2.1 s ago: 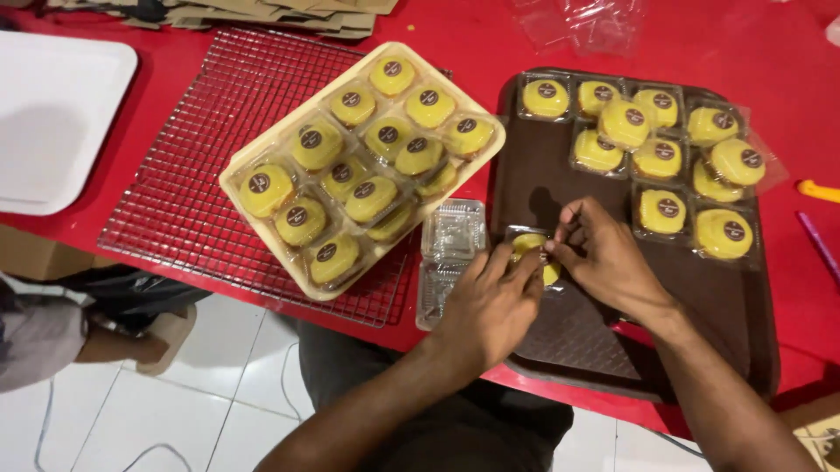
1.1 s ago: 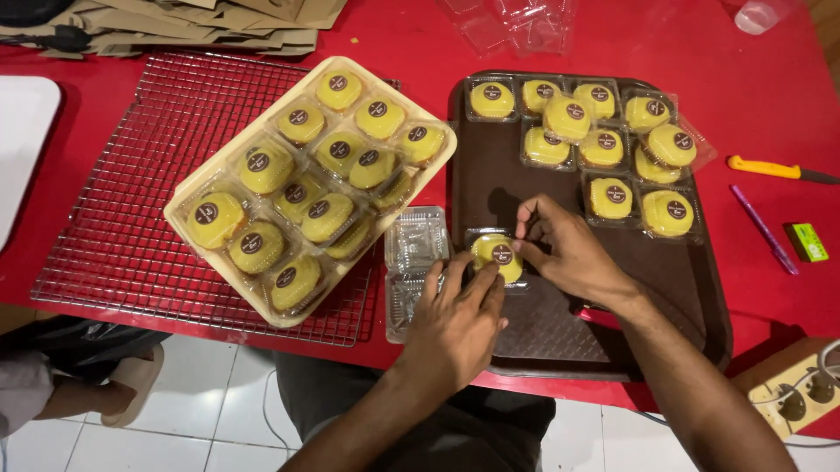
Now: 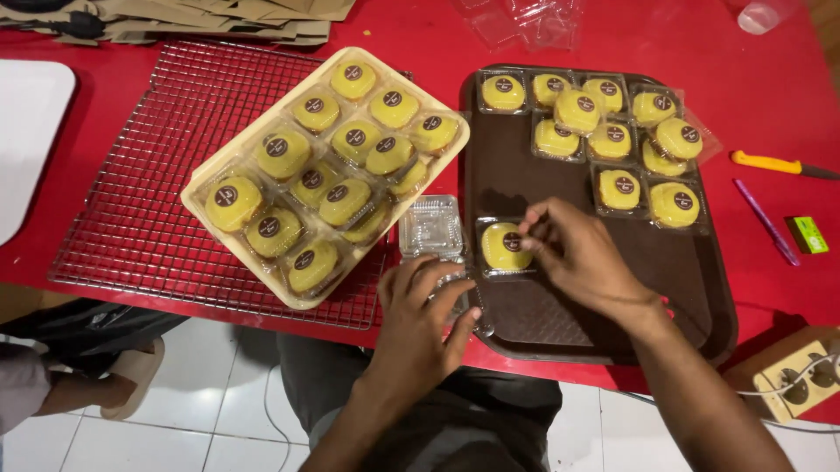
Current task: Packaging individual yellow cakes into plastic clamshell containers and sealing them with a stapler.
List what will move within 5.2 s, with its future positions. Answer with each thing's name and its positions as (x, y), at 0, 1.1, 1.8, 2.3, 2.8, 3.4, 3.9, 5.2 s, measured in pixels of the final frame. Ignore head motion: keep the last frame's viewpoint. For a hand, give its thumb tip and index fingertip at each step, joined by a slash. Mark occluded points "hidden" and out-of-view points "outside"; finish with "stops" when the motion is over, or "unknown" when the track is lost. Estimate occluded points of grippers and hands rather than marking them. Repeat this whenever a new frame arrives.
yellow cake in clear clamshell: (505, 246) (498, 256) (499, 259) (498, 257) (498, 259) (498, 258) (517, 281) (503, 290)
stack of open clear clamshells: (436, 260) (423, 279) (428, 288) stops
left hand: (478, 313)/(471, 287) (445, 323)/(440, 298) (518, 325)/(504, 264) (516, 324)/(503, 276) (518, 325)/(507, 265) (514, 322)/(499, 262) (500, 308)/(501, 265) (481, 310)/(486, 276)
right hand: (523, 244)/(525, 228) (500, 298)/(510, 256) (526, 280)/(521, 245) (517, 292)/(525, 243) (515, 306)/(509, 241) (510, 298)/(503, 245) (528, 288)/(521, 262) (502, 295)/(518, 264)

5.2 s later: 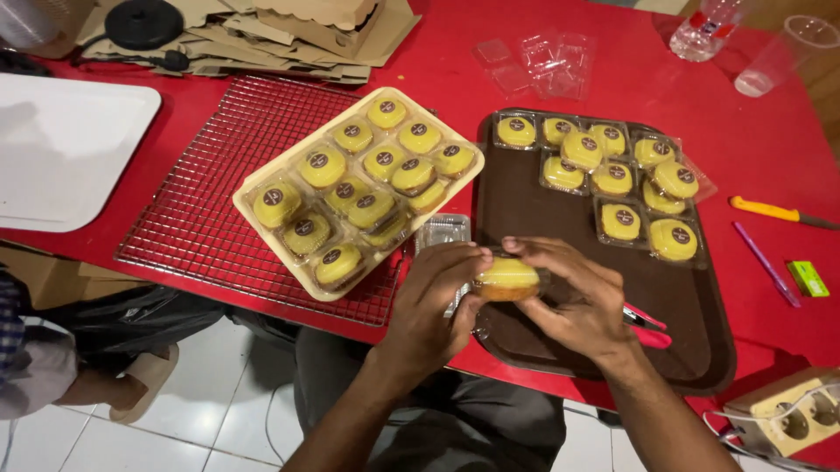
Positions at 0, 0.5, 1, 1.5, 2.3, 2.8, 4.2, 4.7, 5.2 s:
yellow cake in clear clamshell: (505, 278) (483, 263) (500, 257) (513, 227) (489, 220) (380, 112) (369, 130) stops
empty clear plastic clamshell: hidden hidden hidden hidden (459, 318) (459, 318) (467, 282) (489, 249) (510, 219)
left hand: (486, 291)/(491, 261) (453, 260)/(469, 240) (433, 258)/(352, 207) (510, 278)/(495, 189) (496, 231)/(475, 181) (398, 116)/(377, 99) (439, 304)/(431, 266) (434, 302)/(404, 267) (461, 293)/(440, 241)
right hand: (505, 287)/(520, 258) (482, 271)/(500, 251) (502, 273)/(518, 245) (519, 256)/(528, 229) (529, 231)/(524, 194) (535, 218)/(534, 205) (500, 281)/(479, 277) (509, 231)/(508, 221) (569, 188)/(569, 194)

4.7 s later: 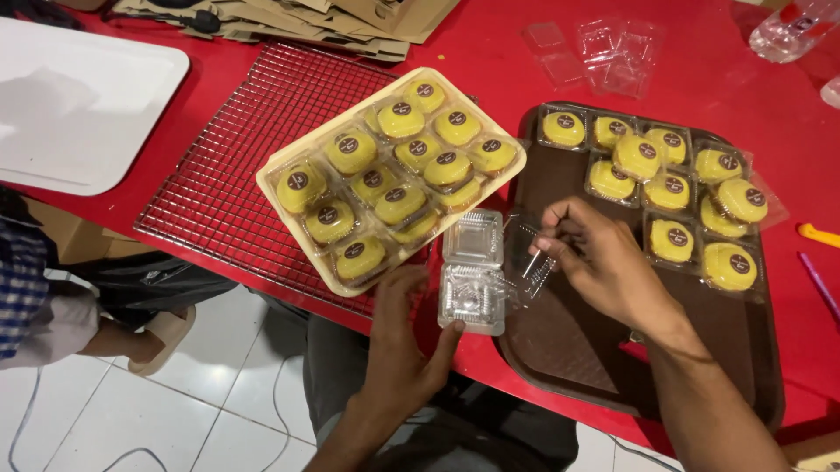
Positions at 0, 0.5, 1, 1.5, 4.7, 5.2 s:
empty clear plastic clamshell: (525, 266) (558, 242) (624, 66) (616, 63) hidden hidden
bunch of empty clear clamshells: (598, 55) (598, 55) (598, 55) (598, 55) (449, 31) (430, 31)
left hand: (457, 318)/(428, 276) (490, 315)/(472, 254) (487, 341)/(484, 302) (483, 345)/(480, 302) unknown
right hand: (546, 245)/(547, 234) (625, 208)/(626, 216) (670, 82)/(692, 72) (630, 228)/(636, 217) (447, 35)/(469, 32) (436, 41)/(443, 34)

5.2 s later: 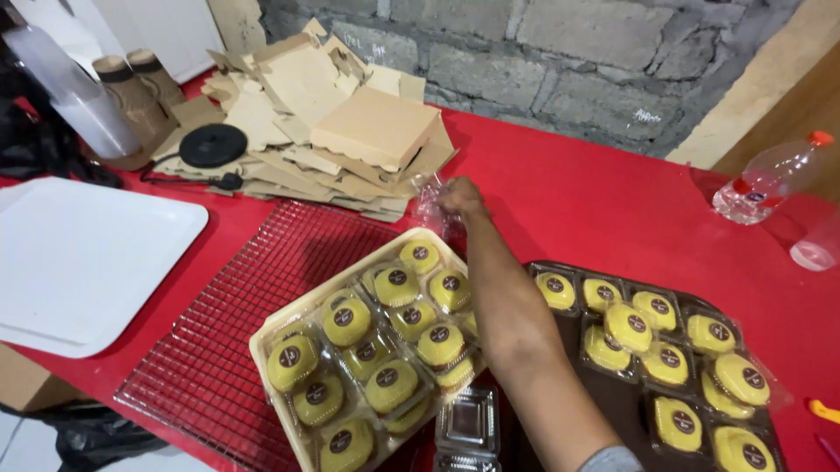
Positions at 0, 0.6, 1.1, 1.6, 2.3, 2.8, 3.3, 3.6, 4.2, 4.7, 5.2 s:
bunch of empty clear clamshells: (430, 203) (577, 194) outside outside outside outside outside outside outside (523, 471) (774, 309)
right hand: (436, 203)/(442, 196) (597, 188)/(628, 196) outside (569, 470)/(582, 408) (599, 435)/(636, 369) (677, 390)/(712, 373) (618, 394)/(645, 367) (588, 408)/(595, 372) (556, 431)/(555, 380) outside/(548, 467) (808, 341)/(797, 332)

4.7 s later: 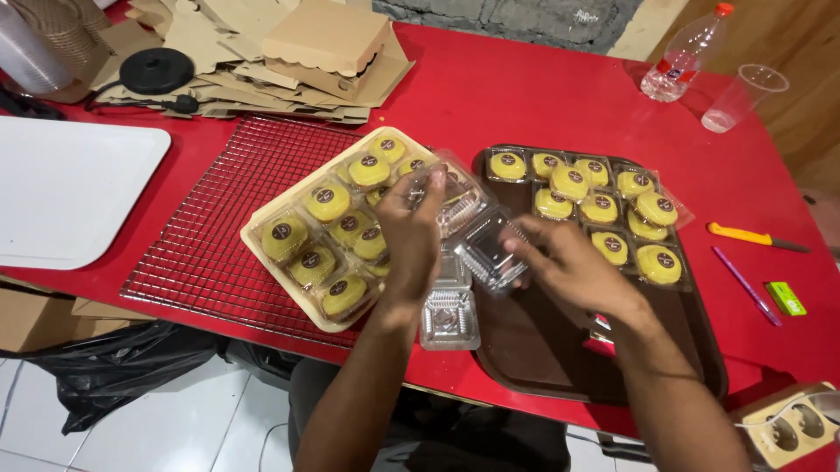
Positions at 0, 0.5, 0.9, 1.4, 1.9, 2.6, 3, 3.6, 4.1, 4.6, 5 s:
yellow cake in clear clamshell: (609, 248) (609, 248) (609, 248) (609, 248) (609, 248) (609, 248) (609, 248) (609, 248) (512, 290) (522, 310) (521, 296)
bunch of empty clear clamshells: (472, 220) (668, 139) (757, 186) stops
stack of open clear clamshells: (449, 295) (449, 295) (449, 295) (462, 283) (456, 290) (448, 294) stops
left hand: (448, 176)/(444, 168) (433, 245)/(425, 224) (485, 277)/(480, 256) (519, 303)/(512, 273) (476, 315)/(475, 291) (439, 352)/(449, 342) (436, 349)/(443, 338) (432, 345)/(441, 339) (434, 345)/(443, 339) (532, 348)/(494, 272) (526, 307)/(498, 256)
right hand: (510, 247)/(496, 245) (692, 163)/(684, 156) (757, 183)/(765, 187) (530, 282)/(532, 255) (489, 301)/(483, 285) (647, 267)/(639, 243) (627, 268)/(637, 223) (579, 301)/(580, 249) (516, 322)/(514, 262) (557, 332)/(530, 284) (534, 325)/(535, 267)

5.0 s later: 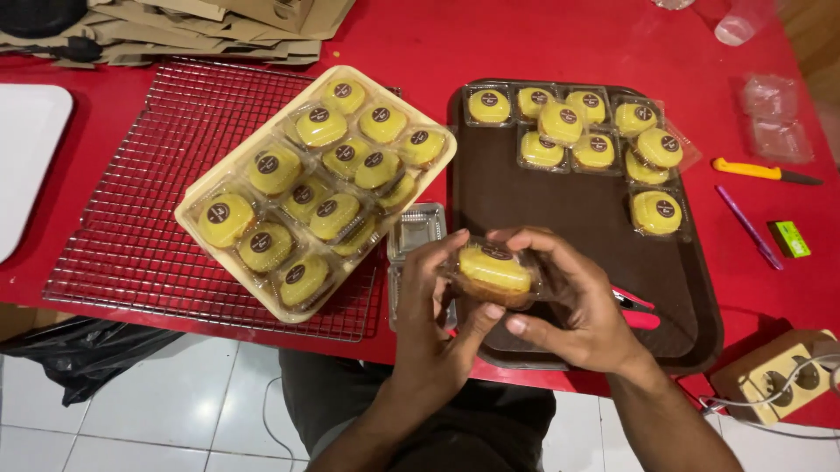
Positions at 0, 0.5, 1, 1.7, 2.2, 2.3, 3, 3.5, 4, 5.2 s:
yellow cake in clear clamshell: (495, 274) (496, 272) (498, 276) (496, 284) (481, 279) (482, 280) (477, 281) (472, 279) (328, 252) (271, 251)
left hand: (495, 302)/(461, 239) (495, 302)/(460, 233) (490, 310)/(458, 243) (489, 318)/(433, 252) (480, 313)/(419, 252) (479, 311)/(421, 251) (481, 314)/(421, 251) (466, 312)/(420, 254) (347, 277)/(260, 254) (298, 296)/(257, 252)
right hand: (506, 319)/(508, 247) (507, 317)/(510, 246) (505, 320)/(517, 255) (516, 321)/(541, 251) (536, 318)/(541, 279) (529, 320)/(537, 287) (520, 316)/(550, 289) (523, 313)/(533, 272) (472, 314)/(463, 274) (439, 296)/(443, 265)

